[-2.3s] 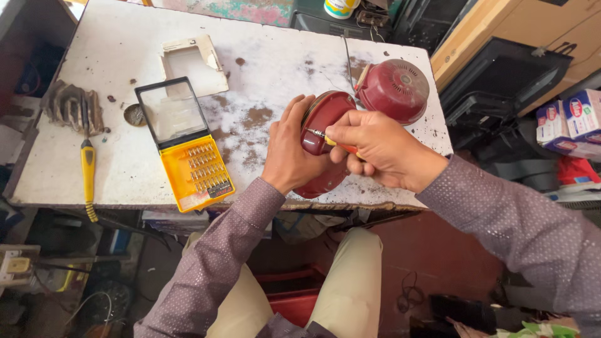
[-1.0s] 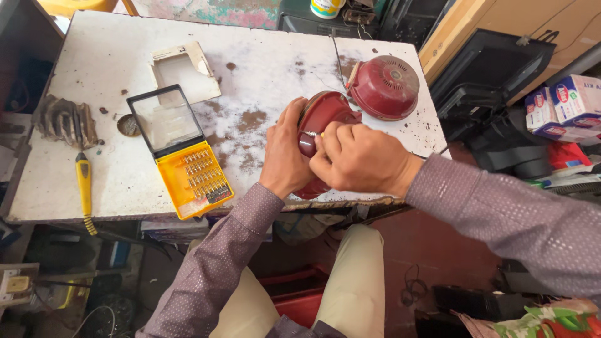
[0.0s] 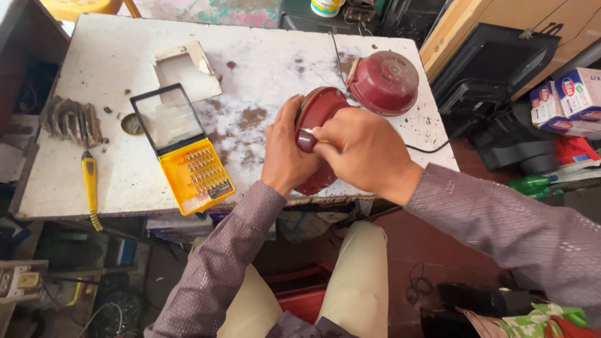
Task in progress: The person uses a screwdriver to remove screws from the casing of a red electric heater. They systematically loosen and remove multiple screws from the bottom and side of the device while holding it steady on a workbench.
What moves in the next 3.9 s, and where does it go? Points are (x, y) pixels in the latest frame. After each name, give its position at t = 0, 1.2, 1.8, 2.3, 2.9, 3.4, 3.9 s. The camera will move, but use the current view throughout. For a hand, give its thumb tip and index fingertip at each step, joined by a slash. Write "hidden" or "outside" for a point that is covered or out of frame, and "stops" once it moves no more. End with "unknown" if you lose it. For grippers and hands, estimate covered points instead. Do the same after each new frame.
yellow and red screwdriver: (334, 141) (336, 141) (336, 154) (334, 143) (333, 141) (369, 157) (335, 199)
left hand: (320, 147)/(299, 99) (324, 149)/(296, 101) (325, 149)/(296, 95) (324, 149)/(295, 101) (319, 138)/(295, 96) (329, 136)/(299, 84) (328, 140)/(294, 95)
right hand: (324, 143)/(324, 135) (322, 135)/(326, 131) (320, 156)/(323, 160) (322, 145)/(330, 140) (318, 150)/(331, 150) (358, 163)/(355, 152) (327, 202)/(324, 187)

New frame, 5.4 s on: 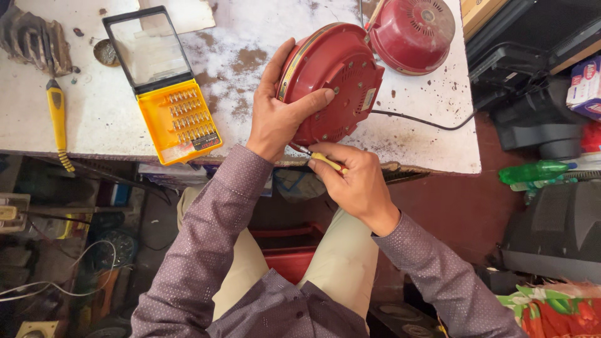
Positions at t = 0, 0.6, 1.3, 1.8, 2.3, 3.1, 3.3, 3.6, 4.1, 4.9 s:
round red heater base with label: (329, 86) (328, 85) (299, 77) (303, 85) stops
yellow and red screwdriver: (328, 162) (326, 165) (312, 125) (302, 124) (295, 126) (289, 118) (291, 118) (290, 114) (290, 117) (284, 116)
left hand: (327, 97)/(295, 42) (327, 92)/(289, 41) (276, 65)/(265, 49) (270, 71)/(259, 64) (264, 66)/(253, 56) (264, 64)/(250, 52) (264, 61)/(251, 50) (265, 61)/(255, 51) (268, 61)/(257, 48) (268, 55)/(260, 43)
right hand: (314, 163)/(313, 150) (316, 169)/(313, 159) (300, 136)/(313, 103) (311, 127)/(294, 115) (299, 130)/(277, 110) (289, 129)/(271, 104) (294, 120)/(274, 100) (280, 131)/(273, 107) (296, 125)/(273, 100) (292, 119)/(269, 98)

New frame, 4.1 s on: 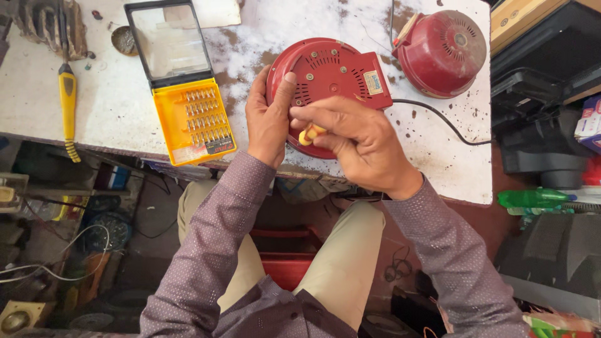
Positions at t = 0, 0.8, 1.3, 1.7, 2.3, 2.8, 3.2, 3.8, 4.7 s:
yellow and red screwdriver: (311, 133) (305, 132) (375, 131) (369, 139) (358, 150) (354, 147) (356, 141) (360, 153) (351, 148)
left hand: (291, 68)/(280, 52) (293, 62)/(283, 47) (296, 68)/(275, 52) (304, 79)/(272, 57) (300, 77)/(272, 57) (300, 75)/(270, 45) (300, 76)/(281, 51) (302, 76)/(282, 52) (302, 73)/(284, 45)
right hand: (315, 141)/(296, 115) (312, 135)/(292, 112) (369, 135)/(391, 106) (363, 143)/(379, 117) (354, 154)/(360, 134) (372, 138)/(358, 140) (368, 124)/(359, 146) (350, 157)/(341, 148) (345, 165)/(342, 139)

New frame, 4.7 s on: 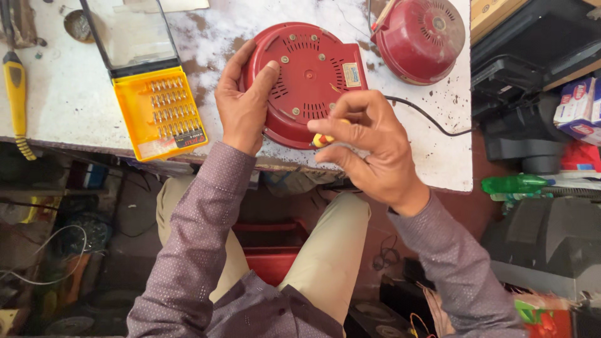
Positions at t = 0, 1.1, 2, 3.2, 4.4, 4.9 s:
yellow and red screwdriver: (326, 138) (323, 137) (374, 121) (348, 129) (356, 123) (354, 121)
left hand: (275, 60)/(257, 31) (278, 60)/(259, 31) (274, 58)/(263, 32) (276, 58)/(263, 31) (277, 56)/(265, 29) (303, 89)/(311, 74)
right hand: (321, 156)/(316, 129) (326, 141)/(319, 116) (370, 121)/(388, 97) (354, 135)/(347, 130) (358, 128)/(352, 99) (342, 139)/(348, 100)

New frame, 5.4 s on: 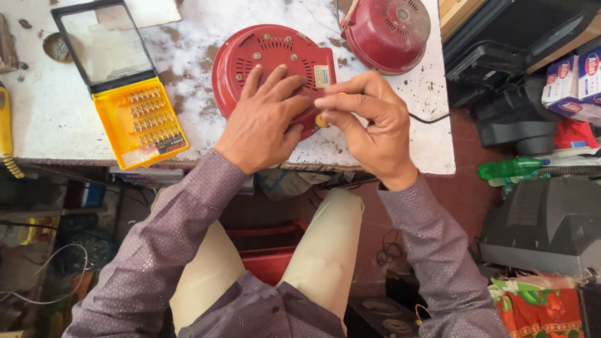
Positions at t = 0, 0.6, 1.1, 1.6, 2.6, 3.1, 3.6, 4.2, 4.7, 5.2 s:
round red heater base with label: (273, 84) (278, 86) (279, 86) (272, 87) (273, 85) (281, 87) (275, 88) (273, 90) (270, 111) (305, 149)
yellow and red screwdriver: (326, 116) (337, 119) (332, 119) (339, 118) (407, 120) (404, 121) (438, 123) (345, 74) (343, 95) (328, 72)
left hand: (296, 128)/(306, 100) (315, 131)/(325, 109) (314, 132)/(325, 115) (313, 131)/(322, 112) (320, 138)/(313, 115) (324, 139)/(324, 119) (180, 58)/(172, 47) (236, 25)/(236, 48) (258, 98)/(222, 73) (299, 172)/(264, 168)
right hand: (322, 109)/(318, 93) (319, 123)/(326, 96) (324, 141)/(331, 99) (345, 120)/(342, 99) (415, 121)/(435, 99) (415, 119)/(435, 100) (458, 101)/(461, 81) (321, 82)/(333, 86) (322, 109)/(331, 76) (315, 95)/(312, 73)

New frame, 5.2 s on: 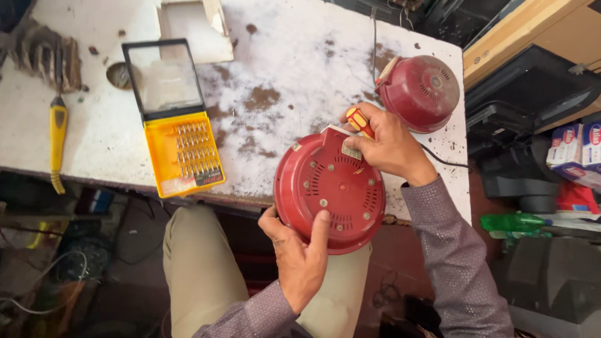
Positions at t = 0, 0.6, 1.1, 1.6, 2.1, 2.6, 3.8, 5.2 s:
yellow and red screwdriver: (361, 123) (353, 122) (337, 128) (330, 133) (319, 139) (319, 129) (329, 126) (317, 131)
left hand: (323, 215)/(288, 205) (324, 174)/(311, 137) (325, 174)/(314, 139) (325, 174)/(314, 139) (325, 175)/(314, 139) (326, 175)/(313, 139) (326, 175)/(315, 140) (324, 175)/(308, 138)
right hand: (346, 142)/(345, 121) (343, 123)/(370, 103) (324, 132)/(349, 113) (313, 141)/(336, 113) (316, 143)/(306, 138) (324, 134)/(316, 110) (313, 128)/(336, 100) (321, 135)/(315, 102)

